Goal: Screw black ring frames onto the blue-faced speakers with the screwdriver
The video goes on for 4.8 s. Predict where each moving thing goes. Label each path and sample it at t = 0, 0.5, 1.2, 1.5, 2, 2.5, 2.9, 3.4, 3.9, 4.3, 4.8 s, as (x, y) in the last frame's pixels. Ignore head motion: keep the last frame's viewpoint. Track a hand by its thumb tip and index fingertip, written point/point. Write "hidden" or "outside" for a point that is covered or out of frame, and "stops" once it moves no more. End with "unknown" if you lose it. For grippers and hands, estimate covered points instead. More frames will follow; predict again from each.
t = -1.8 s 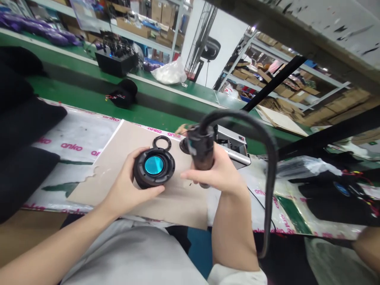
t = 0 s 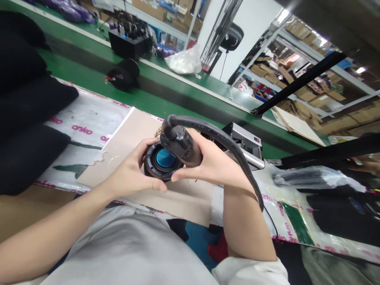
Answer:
black corded electric screwdriver: (183, 147) (192, 147) (197, 161) (197, 162) (197, 163) (205, 159) (195, 163) (197, 162) (197, 166) (197, 167) (216, 174)
left hand: (168, 186)/(161, 141) (180, 175)/(164, 137) (177, 179)/(166, 144) (180, 187)/(168, 143) (176, 183)/(168, 145) (170, 185)/(173, 145) (173, 170)/(178, 141) (168, 179)/(176, 142) (166, 182)/(180, 145) (165, 180)/(182, 150) (164, 186)/(174, 148)
right hand: (167, 181)/(165, 134) (173, 177)/(174, 129) (170, 186)/(180, 145) (170, 185)/(180, 144) (171, 186)/(180, 143) (172, 183)/(182, 140) (167, 180)/(183, 141) (167, 180)/(185, 140) (166, 184)/(185, 144) (164, 188)/(186, 144) (185, 183)/(197, 158)

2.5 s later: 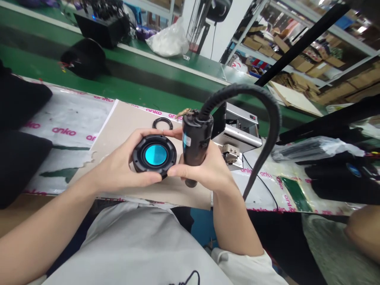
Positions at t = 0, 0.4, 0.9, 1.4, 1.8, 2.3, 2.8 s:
black corded electric screwdriver: (195, 144) (186, 150) (189, 149) (189, 153) (190, 155) (209, 158) outside
black speaker with blue face: (154, 157) (155, 155) (155, 154) (155, 156) (155, 157) (154, 160) (191, 164)
black ring frame: (155, 154) (156, 148) (156, 149) (155, 153) (155, 155) (155, 157) (192, 160)
left hand: (163, 176)/(161, 134) (160, 161)/(166, 130) (158, 171)/(164, 131) (157, 174)/(168, 134) (156, 172)/(171, 138) (156, 178)/(162, 137) (193, 176)/(201, 143)
right hand: (160, 174)/(169, 127) (157, 171)/(172, 129) (158, 172)/(174, 127) (157, 176)/(175, 132) (157, 181)/(176, 132) (177, 172)/(189, 145) outside/(319, 119)

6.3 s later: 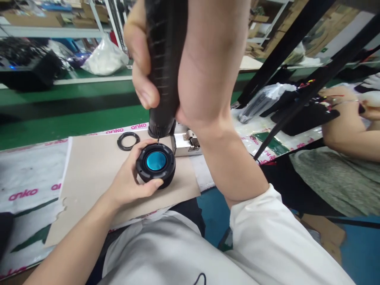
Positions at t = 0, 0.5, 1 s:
black corded electric screwdriver: (166, 51) (125, 70) (211, 66)

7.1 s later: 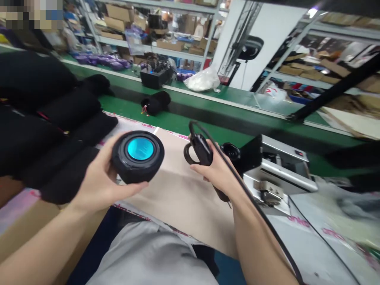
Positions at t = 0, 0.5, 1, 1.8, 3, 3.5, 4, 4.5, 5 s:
black corded electric screwdriver: (207, 161) (202, 167) (241, 179) (226, 178) (219, 179) (221, 181) (220, 178) (216, 182) (219, 186)
black speaker with blue face: (138, 157) (185, 182) (189, 182) (188, 181) (186, 184) stops
black ring frame: (192, 154) (193, 178) (191, 177) (193, 176) (190, 180) (191, 181) (191, 181) (190, 183) (189, 184)
left hand: (150, 180)/(130, 133) (193, 204)/(179, 162) (192, 204)/(178, 151) (194, 205)/(182, 151) (199, 207)/(185, 152) (198, 206)/(185, 154) (198, 207)/(184, 155) (199, 209)/(186, 156) (198, 224)/(193, 160)
right hand: (192, 167)/(200, 144) (202, 194)/(195, 161) (207, 197)/(215, 155) (188, 197)/(204, 159) (189, 202)/(202, 163) (190, 204)/(203, 166) (191, 201)/(203, 165) (191, 205)/(198, 171) (189, 209)/(197, 173)

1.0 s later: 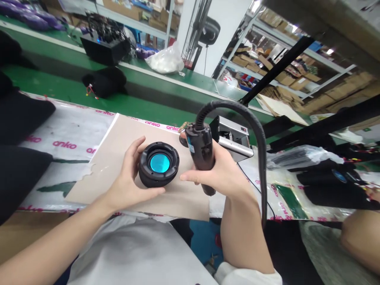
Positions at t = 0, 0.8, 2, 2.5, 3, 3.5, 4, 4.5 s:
black corded electric screwdriver: (202, 154) (190, 156) (184, 158) (186, 160) (185, 157) (182, 162) (185, 165) (186, 167)
black ring frame: (160, 162) (160, 160) (157, 165) (159, 165) (159, 165) (159, 167) stops
left hand: (164, 187)/(143, 137) (165, 187)/(147, 136) (169, 188)/(149, 137) (168, 187)/(150, 139) (168, 188)/(150, 141) (169, 189)/(151, 142) (168, 203)/(160, 144) (168, 201)/(154, 138)
right hand: (174, 177)/(180, 136) (156, 181)/(169, 141) (158, 186)/(168, 146) (160, 187)/(170, 149) (160, 184)/(169, 148) (160, 188)/(165, 154) (159, 192)/(164, 157) (159, 191)/(168, 151)

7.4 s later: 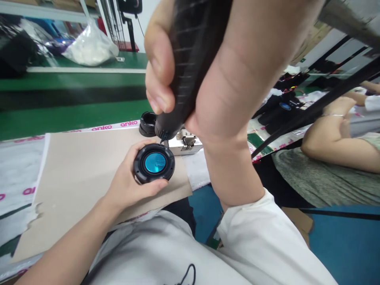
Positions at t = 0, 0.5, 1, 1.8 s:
black corded electric screwdriver: hidden (140, 71) (230, 82) (251, 80)

